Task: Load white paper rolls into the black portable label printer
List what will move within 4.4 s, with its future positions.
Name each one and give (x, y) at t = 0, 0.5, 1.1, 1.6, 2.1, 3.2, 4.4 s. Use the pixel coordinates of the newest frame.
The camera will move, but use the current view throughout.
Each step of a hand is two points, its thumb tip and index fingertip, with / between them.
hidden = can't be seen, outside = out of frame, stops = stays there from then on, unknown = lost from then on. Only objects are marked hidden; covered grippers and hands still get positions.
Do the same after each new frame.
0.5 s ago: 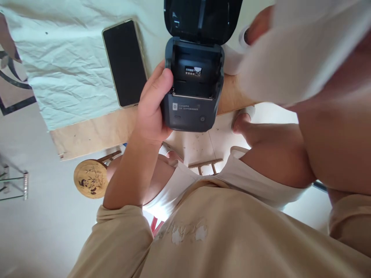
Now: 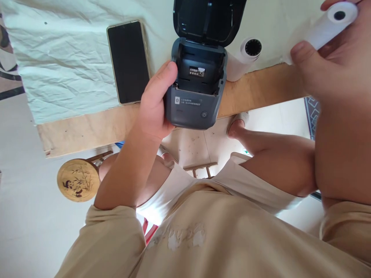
black portable label printer: (196, 82) (197, 82) (198, 82) (199, 80) (189, 76) (193, 79) (198, 80)
white paper roll with wide core: (246, 56) (246, 56) (246, 56) (246, 56) (246, 56) (247, 59) (274, 42)
white paper roll with narrow core: (328, 27) (304, 33) (294, 37) hidden hidden (308, 33) (308, 33)
left hand: (159, 50)/(196, 63) (167, 51)/(199, 61) (174, 61)/(200, 60) (174, 61)/(200, 63) (163, 61)/(190, 60) (167, 61)/(197, 61) (183, 64)/(193, 61)
right hand: (286, 60)/(306, 20) (278, 57)/(296, 19) (279, 52)/(297, 18) unknown

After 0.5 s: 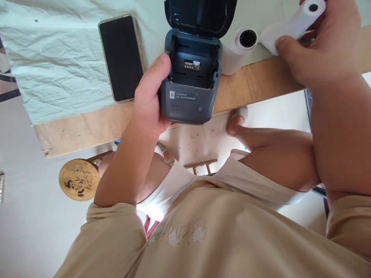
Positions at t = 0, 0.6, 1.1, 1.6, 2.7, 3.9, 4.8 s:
black portable label printer: (191, 76) (191, 75) (192, 73) (182, 70) (186, 73) (191, 74) (192, 75)
white paper roll with wide core: (241, 48) (241, 48) (241, 48) (241, 48) (241, 51) (267, 30) (273, 7)
white paper roll with narrow core: (301, 22) (292, 27) hidden hidden (304, 20) stops
left hand: (158, 44)/(191, 53) (166, 54)/(192, 52) (166, 54)/(192, 55) (154, 55)/(182, 53) (159, 55)/(188, 53) (174, 56)/(184, 53) (164, 54)/(183, 55)

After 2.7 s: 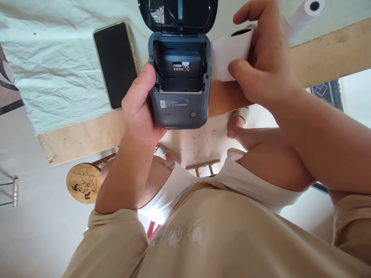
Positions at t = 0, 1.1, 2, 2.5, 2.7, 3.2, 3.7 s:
black portable label printer: (180, 80) (184, 81) (186, 81) (185, 88) (185, 87) (184, 89) (187, 86)
white paper roll with wide core: (238, 53) (263, 31) (266, 8) (196, 53) (195, 46) (185, 77) (190, 88)
left hand: (150, 63)/(180, 60) (165, 64)/(175, 61) (155, 62)/(176, 61) (152, 70)/(174, 65) (157, 69)/(177, 68) (144, 66)/(174, 72) (177, 91)/(170, 53)
right hand: (241, 74)/(233, 34) (240, 69)/outside (235, 61)/(243, 1) (206, 68)/(191, 38) (206, 62)/(193, 40) (195, 84)/(197, 84) (218, 59)/(206, 40)

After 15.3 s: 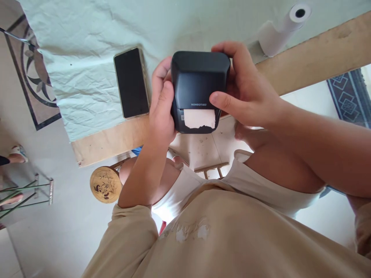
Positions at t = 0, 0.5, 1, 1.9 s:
black portable label printer: (199, 91) (192, 89) (192, 84) (184, 88)
white paper roll with wide core: hidden hidden (194, 106) (194, 86)
left hand: (169, 68)/(180, 61) (141, 64)/(187, 62) (149, 56)/(185, 73) (149, 58)/(181, 83)
right hand: (207, 99)/(207, 56) (204, 94)/(203, 48) (212, 89)/(212, 45) (204, 91)/(196, 68)

